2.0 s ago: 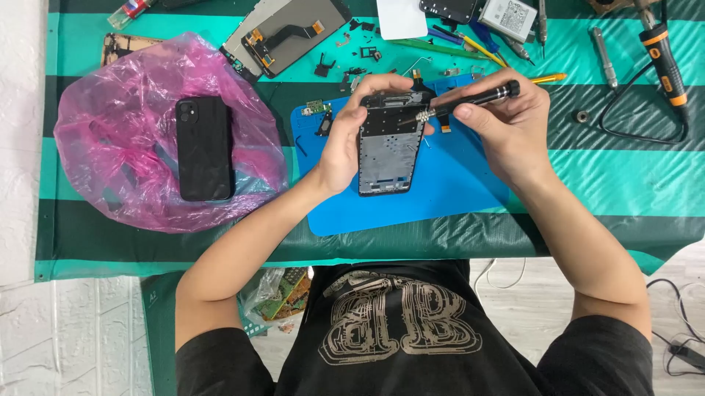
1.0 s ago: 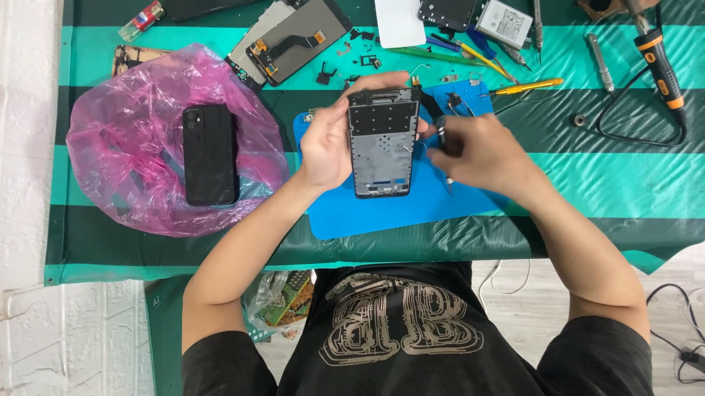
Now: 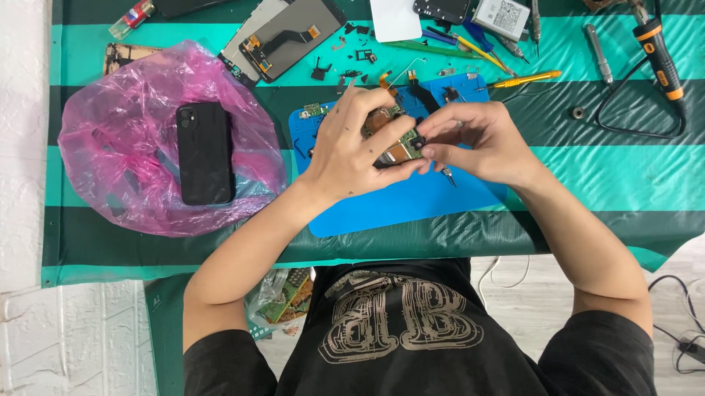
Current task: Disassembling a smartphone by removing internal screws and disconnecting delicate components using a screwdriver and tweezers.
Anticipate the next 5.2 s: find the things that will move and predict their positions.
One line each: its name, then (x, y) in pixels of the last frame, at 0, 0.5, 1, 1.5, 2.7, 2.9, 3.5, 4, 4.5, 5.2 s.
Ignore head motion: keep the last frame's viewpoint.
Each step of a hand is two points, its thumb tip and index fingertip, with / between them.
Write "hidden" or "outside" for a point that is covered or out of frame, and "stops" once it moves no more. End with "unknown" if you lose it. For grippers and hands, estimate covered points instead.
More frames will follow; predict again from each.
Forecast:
smartphone chassis: (383, 145) (383, 147) (379, 143) (380, 152) (379, 155) (377, 154) (364, 155) (388, 178) (409, 180) (392, 151)
black precision screwdriver: (439, 164) (439, 164) (439, 164) (439, 164) (439, 164) (439, 164) (439, 164) (439, 164) (436, 155) (432, 145)
green phone motherboard: (401, 139) (400, 138) (397, 126) (394, 144) (392, 147) (389, 141) (357, 99) (360, 110) (376, 140) hidden
left hand: (421, 154)/(412, 124) (416, 148)/(422, 133) (414, 143)/(412, 140) (410, 158)/(424, 143) (419, 179)/(425, 112) (397, 168)/(407, 90) (367, 87)/(375, 92) (372, 115)/(372, 79) (383, 126)/(378, 125) (390, 128)/(383, 113)
right hand: (427, 151)/(416, 141) (420, 159)/(410, 141) (417, 153)/(415, 117) (414, 164)/(404, 137) (411, 156)/(412, 144) (408, 154)/(408, 139) (407, 143)/(419, 129) (428, 149)/(419, 145) (435, 140)/(426, 134) (428, 155)/(438, 147)

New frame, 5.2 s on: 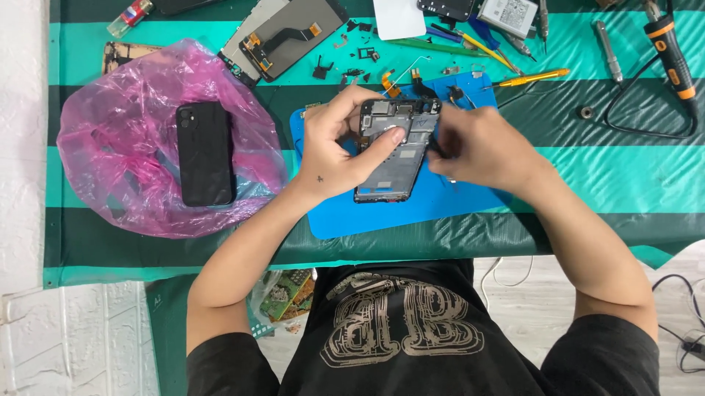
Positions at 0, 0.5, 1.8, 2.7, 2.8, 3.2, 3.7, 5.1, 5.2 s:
smartphone chassis: (395, 152) (404, 163) (404, 158) (402, 160) (401, 160) (402, 158) (399, 174) (383, 163) (377, 180)
black precision screwdriver: (437, 148) (508, 108) (490, 110) (501, 116) (500, 117) (498, 123) (498, 107) (493, 124) (519, 105)
left hand: (393, 128)/(386, 113) (409, 145)/(397, 125) (407, 142)/(395, 119) (406, 137)/(391, 115) (406, 136)/(389, 116) (403, 141)/(394, 123) (394, 121)/(400, 97) (405, 133)/(399, 83) (403, 153)/(415, 135)
right hand: (432, 155)/(442, 146) (517, 116)/(553, 84) (503, 101)/(544, 102) (528, 99)/(538, 94) (525, 99)/(536, 94) (519, 109)/(525, 99) (506, 116)/(536, 103) (484, 149)/(489, 124) (515, 130)/(503, 117)

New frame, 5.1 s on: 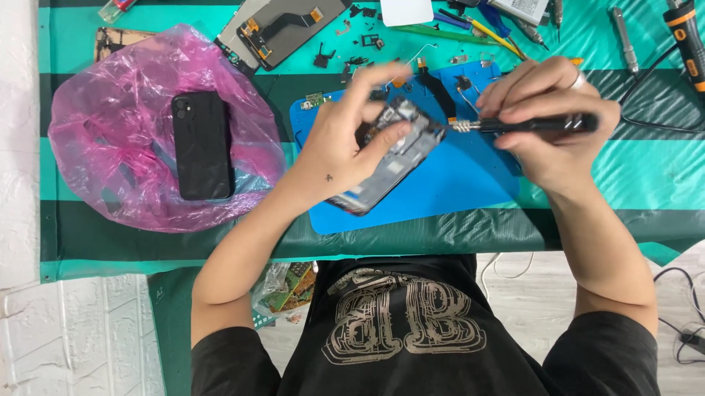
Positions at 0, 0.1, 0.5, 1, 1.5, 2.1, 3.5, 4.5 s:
smartphone chassis: (388, 157) (381, 174) (403, 163) (403, 164) (403, 166) (402, 165) (414, 182) (415, 171)
black precision screwdriver: (522, 124) (550, 105) (482, 94) (468, 110) (467, 113) (466, 109) (561, 74) (528, 84)
metal tweezers: (478, 114) (478, 114) (478, 114) (478, 114) (478, 114) (478, 114) (478, 114) (541, 98)
left hand: (411, 126)/(405, 73) (408, 147)/(421, 128) (418, 192)/(422, 118) (417, 195)/(420, 130) (417, 195)/(423, 130) (416, 197)/(419, 131) (425, 205)/(432, 143) (433, 193)/(429, 127)
right hand: (494, 144)/(500, 118) (529, 124)/(515, 110) (449, 126)/(458, 107) (433, 140)/(453, 125) (430, 144)/(452, 125) (432, 136)/(454, 125) (548, 90)/(562, 62) (521, 116)/(540, 106)

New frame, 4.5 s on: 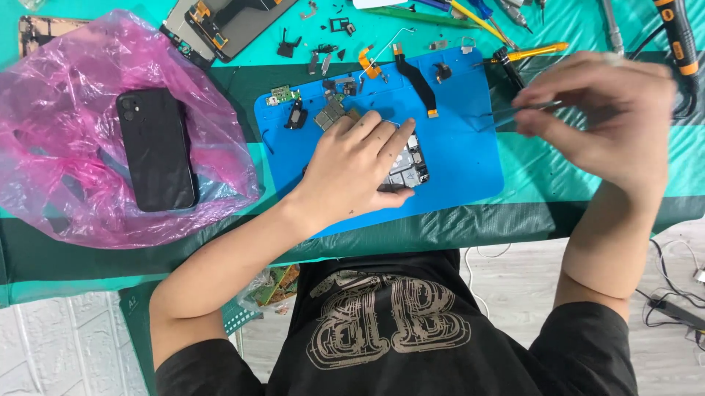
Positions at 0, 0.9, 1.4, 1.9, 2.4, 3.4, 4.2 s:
metal tweezers: (534, 109) (476, 107) (468, 122) (461, 93) (453, 112) (455, 123) (457, 129)
left hand: (416, 193)/(409, 124) (416, 173)/(401, 120) (414, 175)/(400, 122) (420, 178)/(400, 119) (419, 181)/(403, 119) (413, 181)/(402, 130) (412, 180)/(402, 128)
right hand: (507, 113)/(526, 101) (432, 129)/(441, 114) (430, 136)/(440, 127) (426, 120)/(431, 112) (423, 132)/(425, 119) (421, 140)/(427, 132) (423, 144)/(431, 137)

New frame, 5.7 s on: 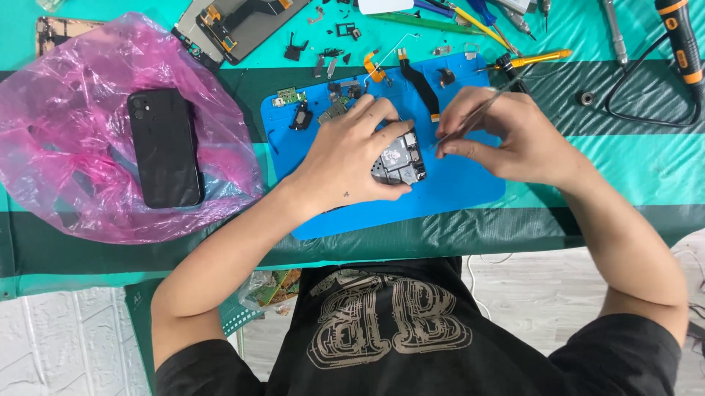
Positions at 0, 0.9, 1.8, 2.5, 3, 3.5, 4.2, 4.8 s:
smartphone chassis: (387, 166) (384, 176) (384, 178) (383, 176) (381, 177) (381, 178) (384, 183) (383, 184)
metal tweezers: (483, 108) (482, 118) (457, 146) (490, 131) (475, 132) (459, 168) (484, 147) (478, 163)
left hand: (410, 189)/(408, 125) (421, 178)/(396, 123) (418, 176)/(397, 123) (418, 176)/(399, 116) (419, 177)/(397, 124) (417, 178)/(399, 115) stops
right hand: (444, 151)/(449, 136) (435, 132)/(433, 124) (420, 146)/(415, 144) (428, 155)/(433, 141) (423, 152)/(423, 136) (422, 153)/(412, 154) (425, 159)/(431, 149) (431, 161)/(431, 163)

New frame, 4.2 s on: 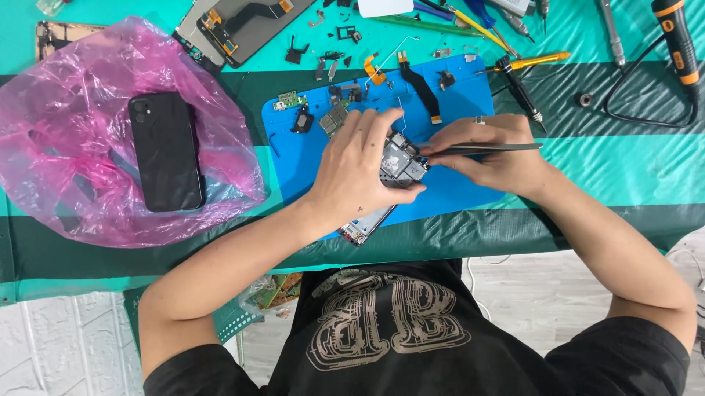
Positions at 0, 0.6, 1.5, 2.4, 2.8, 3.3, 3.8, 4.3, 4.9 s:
metal tweezers: (485, 148) (479, 164) (436, 196) (445, 212) (449, 175) (446, 204) (487, 150) (495, 134) (484, 138)
left hand: (418, 183)/(401, 115) (417, 183)/(399, 119) (412, 183)/(399, 117) (418, 184)/(398, 117) (420, 183)/(399, 118) (421, 182)/(400, 118) (419, 183)/(400, 116) (417, 165)/(405, 131) (385, 143)/(396, 128)
right hand: (427, 161)/(432, 151) (432, 163)/(433, 165) (412, 180)/(408, 177) (414, 175)/(406, 173) (419, 163)/(418, 159) (414, 172)/(407, 171) (432, 139)/(433, 140) (432, 137)/(439, 124) (430, 149)/(439, 143)

